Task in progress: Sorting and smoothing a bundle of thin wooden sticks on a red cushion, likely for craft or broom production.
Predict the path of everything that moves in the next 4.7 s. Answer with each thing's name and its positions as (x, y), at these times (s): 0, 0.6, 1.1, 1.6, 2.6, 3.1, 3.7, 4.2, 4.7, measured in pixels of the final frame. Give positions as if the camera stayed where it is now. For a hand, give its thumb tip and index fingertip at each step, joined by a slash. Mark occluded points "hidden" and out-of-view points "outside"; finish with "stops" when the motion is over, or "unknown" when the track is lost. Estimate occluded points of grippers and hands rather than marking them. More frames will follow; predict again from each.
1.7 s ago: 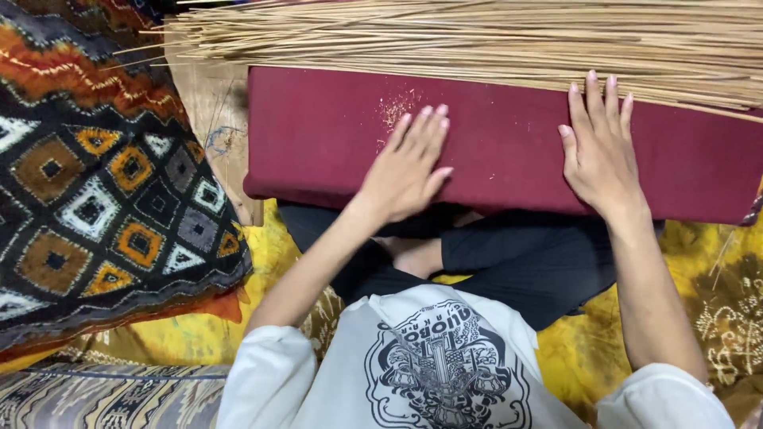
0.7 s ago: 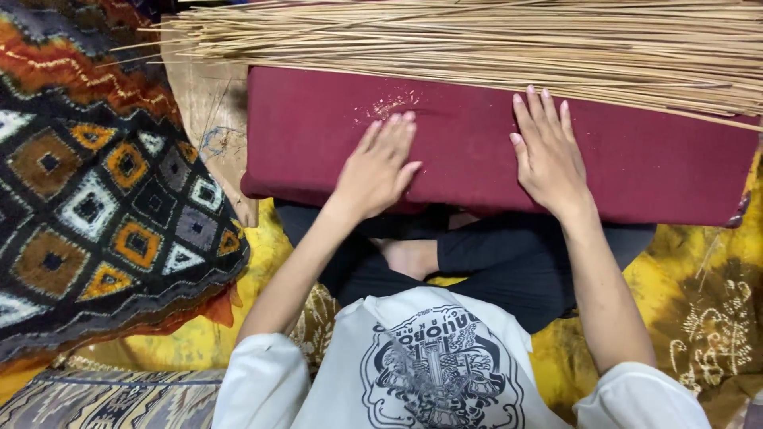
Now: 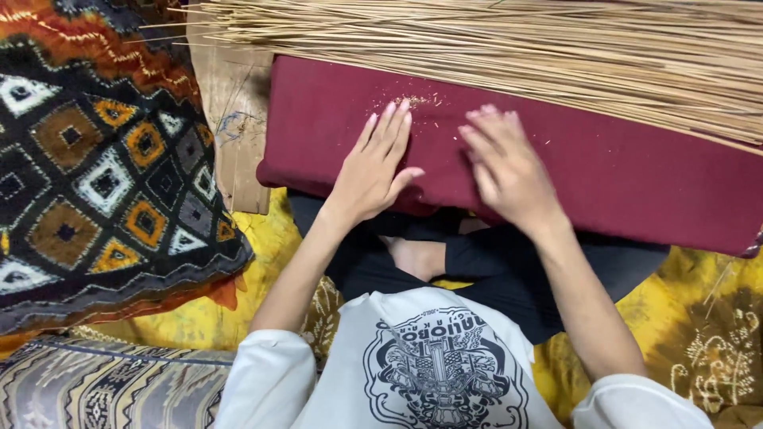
bundle of thin wooden sticks: (507, 43) (507, 43) (507, 43) (507, 43) (485, 37) (486, 34) (482, 28) (463, 33) (459, 29)
left hand: (424, 173)/(412, 114) (452, 226)/(454, 148) (482, 204)/(475, 124) (486, 167)/(471, 97) (434, 133)/(430, 86) (433, 134)/(426, 87) (461, 147)/(444, 83) (374, 102)/(334, 52) (260, 98)/(215, 86)
right hand: (473, 155)/(460, 126) (466, 141)/(476, 93) (486, 143)/(492, 91) (521, 125)/(517, 70) (476, 80)/(471, 34) (476, 50)/(462, 12) (453, 69)/(442, 62) (423, 75)/(412, 66) (417, 67)/(406, 64)

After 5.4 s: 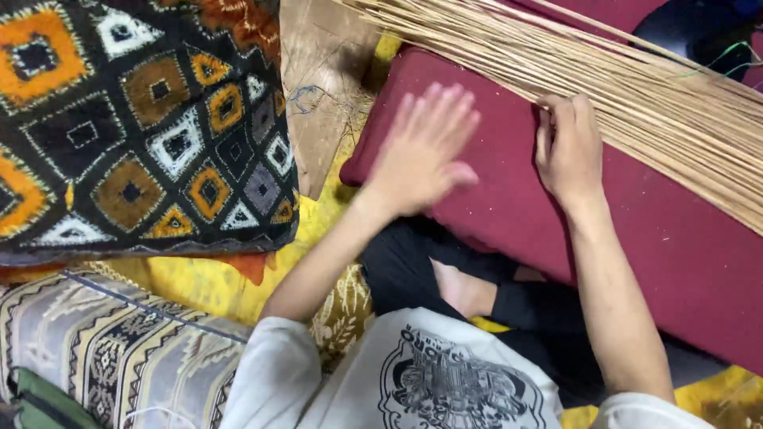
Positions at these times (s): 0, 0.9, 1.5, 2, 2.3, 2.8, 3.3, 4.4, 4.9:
bundle of thin wooden sticks: (590, 83) (615, 95) (623, 99) (613, 91) (609, 87) (613, 88) (610, 86) (599, 77) (609, 72)
left hand: (463, 180)/(460, 121) (265, 96)/(277, 92) (326, 105)/(282, 103) (360, 86)/(319, 55) (502, 188)/(512, 127) (498, 140)/(485, 97) (490, 142)/(481, 111) (462, 117)/(456, 72) (437, 89)/(405, 47)
right hand: (542, 124)/(538, 108) (543, 122)/(538, 103) (541, 119)/(537, 111) (537, 121)/(533, 99) (544, 126)/(530, 99) (547, 114)/(536, 97) (542, 101)/(569, 4) (545, 74)/(562, 17) (540, 76)/(559, 14)

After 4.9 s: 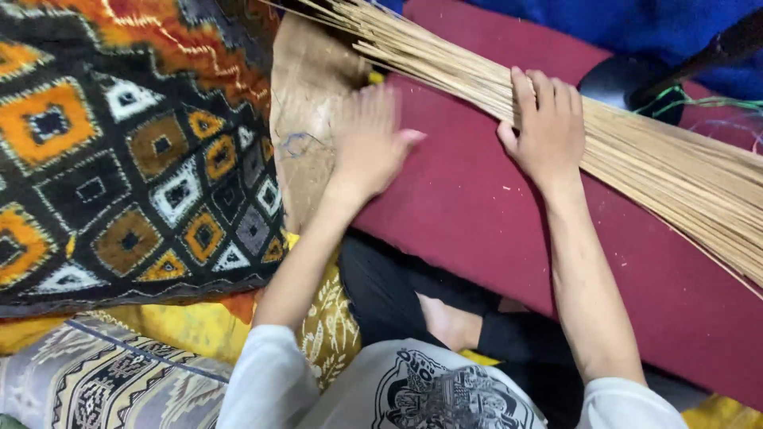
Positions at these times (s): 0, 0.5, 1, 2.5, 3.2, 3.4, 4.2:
bundle of thin wooden sticks: (566, 122) (560, 127) (554, 119) (609, 155) (607, 158) (611, 153) (615, 170)
left hand: (414, 136)/(384, 98) (475, 171)/(466, 116) (484, 223)/(494, 168) (505, 223)/(502, 166) (365, 128)/(338, 121) (413, 171)/(407, 154) (548, 316)/(571, 273)
right hand: (508, 123)/(518, 73) (503, 124)/(509, 73) (504, 119)/(506, 65) (563, 176)/(558, 146) (569, 175)/(572, 137) stops

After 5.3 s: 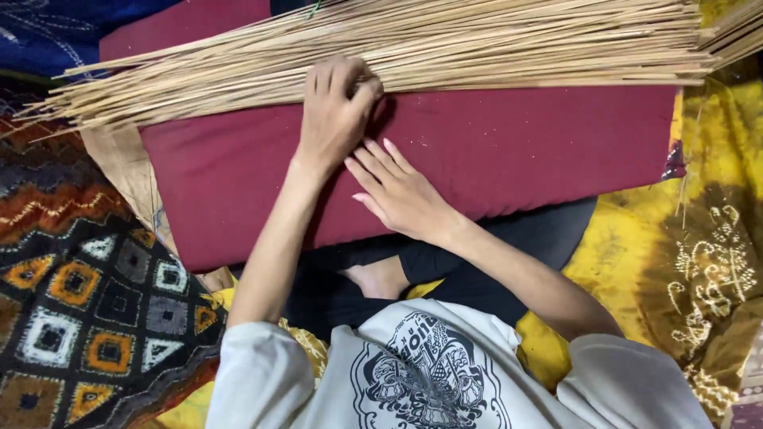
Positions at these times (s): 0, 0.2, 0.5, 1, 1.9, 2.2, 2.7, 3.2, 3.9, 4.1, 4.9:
bundle of thin wooden sticks: (393, 48) (411, 55) (399, 45) (403, 58) (385, 45) (385, 45) (385, 45) (373, 44) (349, 52) stops
left hand: (381, 91)/(370, 87) (424, 143)/(432, 132) (480, 120)/(492, 93) (453, 91)/(476, 80) (313, 159)/(271, 131) (302, 174)/(273, 138) (351, 165)/(324, 124) (292, 96)/(259, 51) (367, 213)/(340, 151) (233, 177)/(196, 156) (340, 209)/(320, 167)
right hand: (359, 194)/(353, 159) (502, 129)/(477, 118) (537, 130)/(517, 92) (435, 169)/(463, 118) (483, 124)/(497, 80) (398, 138)/(400, 97) (407, 139)/(407, 98) (365, 148)/(383, 106) (344, 152)/(333, 111) (347, 149)/(331, 114) (340, 151)/(327, 114)

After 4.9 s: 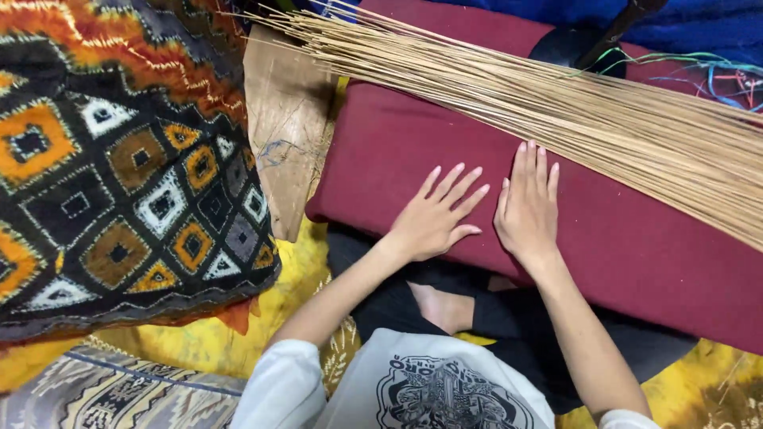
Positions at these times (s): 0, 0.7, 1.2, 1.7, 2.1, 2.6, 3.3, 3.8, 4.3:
bundle of thin wooden sticks: (548, 105) (548, 105) (541, 98) (537, 111) (549, 103) (568, 111) (568, 103) (573, 99) (573, 97)
left hand: (477, 231)/(483, 186) (356, 136)/(340, 108) (458, 187)/(455, 138) (322, 126)/(282, 119) (330, 112)/(283, 115) (503, 147)/(510, 128) (539, 126)/(551, 115) (546, 121)/(566, 96) (530, 124)/(572, 72)
right hand: (508, 183)/(522, 147) (511, 184)/(528, 149) (479, 136)/(478, 98) (478, 142)/(478, 102) (482, 142)/(483, 103) (576, 169)/(585, 161) (620, 163)/(624, 158) (631, 168)/(636, 161) (566, 194)/(586, 155)

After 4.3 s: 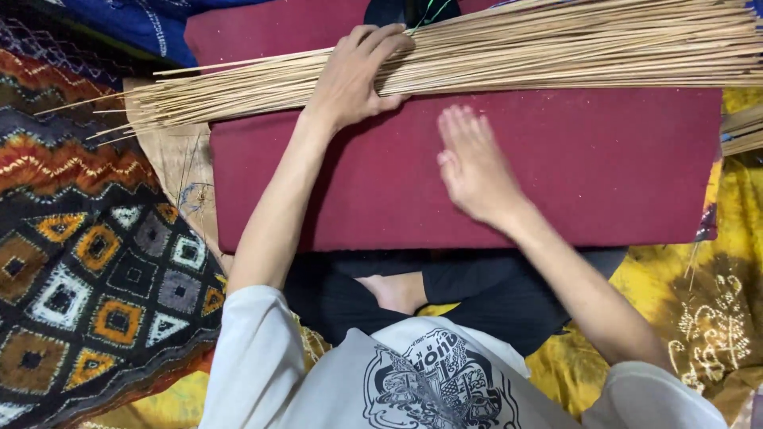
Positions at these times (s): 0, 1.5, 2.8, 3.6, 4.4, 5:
bundle of thin wooden sticks: (441, 55) (426, 70) (427, 74) (412, 71) (381, 79) (369, 75)
left hand: (398, 100)/(405, 39) (411, 105)/(411, 42) (430, 140)/(433, 91) (435, 193)/(399, 142) (350, 168)/(331, 131) (272, 167)/(246, 146)
right hand: (451, 154)/(456, 111) (427, 177)/(399, 136) (472, 145)/(445, 106) (461, 139)/(431, 106) (382, 124)/(346, 114) (382, 133)/(353, 115)

